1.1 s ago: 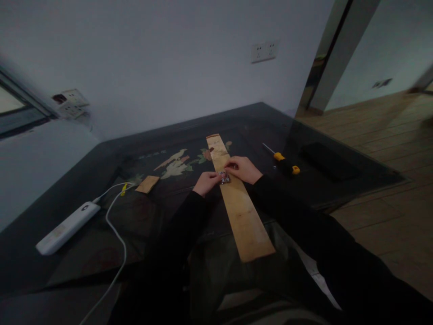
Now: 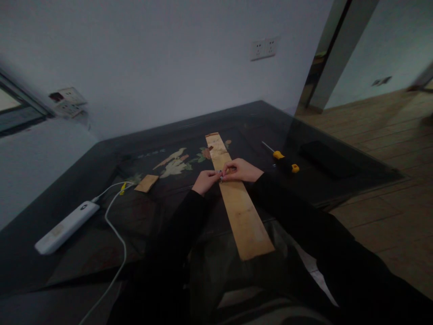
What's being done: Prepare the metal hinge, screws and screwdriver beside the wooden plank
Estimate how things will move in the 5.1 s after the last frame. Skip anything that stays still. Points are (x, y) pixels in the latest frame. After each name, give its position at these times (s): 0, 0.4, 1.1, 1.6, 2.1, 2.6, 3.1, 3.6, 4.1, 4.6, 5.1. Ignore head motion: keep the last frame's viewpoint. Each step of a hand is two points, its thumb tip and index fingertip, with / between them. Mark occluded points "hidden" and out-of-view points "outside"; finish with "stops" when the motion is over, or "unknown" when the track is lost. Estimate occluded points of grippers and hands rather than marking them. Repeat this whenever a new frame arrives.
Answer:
right hand: (222, 181)/(224, 177) (224, 163)/(228, 166) (225, 163)/(227, 167) (222, 177)/(223, 174) (219, 187)/(221, 182) (218, 176)/(222, 175) (231, 156)/(234, 160) (222, 169)/(226, 168) stops

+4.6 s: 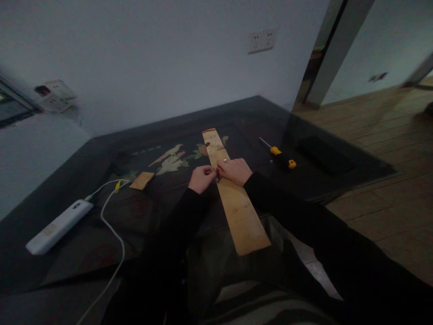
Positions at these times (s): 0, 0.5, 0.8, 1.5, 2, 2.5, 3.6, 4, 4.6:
small metal hinge: (218, 175) (218, 176) (218, 175) (215, 170) (177, 174) (128, 197) (128, 198) hidden hidden
left hand: (219, 171)/(216, 177) (219, 170)/(215, 177) (218, 170)/(216, 175) (215, 166)/(214, 171) (177, 172)/(176, 176) (127, 197)/(126, 202) (135, 195)/(136, 194) stops
right hand: (219, 168)/(220, 167) (219, 166)/(221, 166) (225, 155)/(225, 161) (228, 163)/(223, 157) (226, 160)/(223, 157) (224, 158)/(219, 160) (220, 156)/(213, 158) (151, 184)/(150, 189) (141, 190)/(139, 191)

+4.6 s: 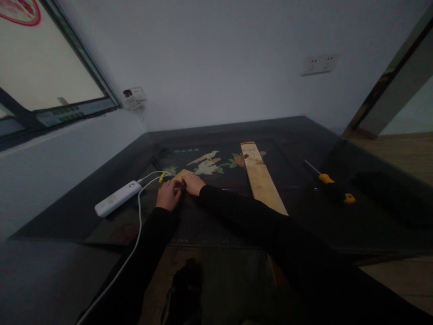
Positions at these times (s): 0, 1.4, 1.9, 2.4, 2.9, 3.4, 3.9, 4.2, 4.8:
long wooden plank: (266, 194) (266, 194) (266, 194) (266, 194) (266, 194) (272, 207) (254, 198) (230, 191) (212, 182)
left hand: (179, 188)/(180, 185) (188, 192)/(188, 189) (185, 192)/(186, 188) (181, 193)/(185, 188) (186, 188)/(190, 184) (262, 192)/(260, 182) (248, 183)/(243, 174) (222, 179)/(219, 171) (205, 173)/(202, 166)
right hand: (185, 185)/(183, 186) (193, 183)/(189, 184) (192, 185)/(189, 185) (189, 187)/(183, 185) (248, 168)/(240, 163) (286, 190)/(280, 182) (256, 180)/(254, 173) (227, 174)/(225, 168) (205, 170)/(207, 163)

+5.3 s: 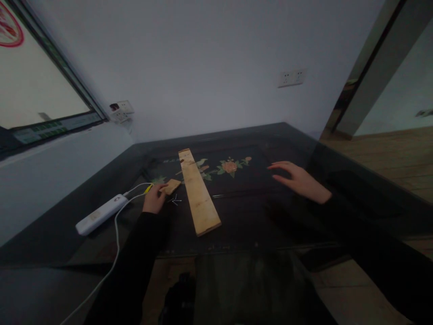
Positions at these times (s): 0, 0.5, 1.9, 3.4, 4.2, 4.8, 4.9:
yellow and black screwdriver: (307, 184) (308, 183) (222, 192) (198, 199) (190, 177) (162, 176) (164, 175)
left hand: (165, 190)/(168, 186) (172, 190)/(175, 185) (170, 196)/(172, 191) (180, 201)/(183, 195) (192, 177)/(193, 175) (165, 175)/(163, 179) (167, 176)/(165, 178)
right hand: (274, 176)/(269, 170) (306, 189)/(303, 179) (221, 195)/(218, 194) (195, 203)/(191, 200) (201, 195)/(202, 174) (225, 190)/(222, 186) (225, 190)/(221, 187)

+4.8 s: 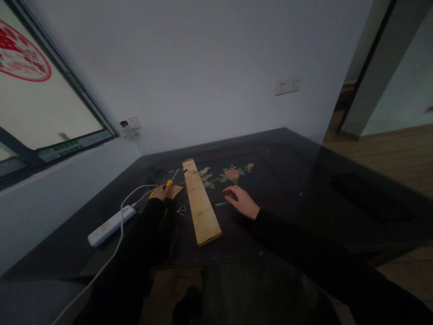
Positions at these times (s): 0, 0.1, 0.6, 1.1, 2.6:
left hand: (170, 185)/(168, 189) (172, 186)/(170, 188) (173, 185)/(171, 186) (173, 186)/(170, 184) (220, 235)/(221, 216)

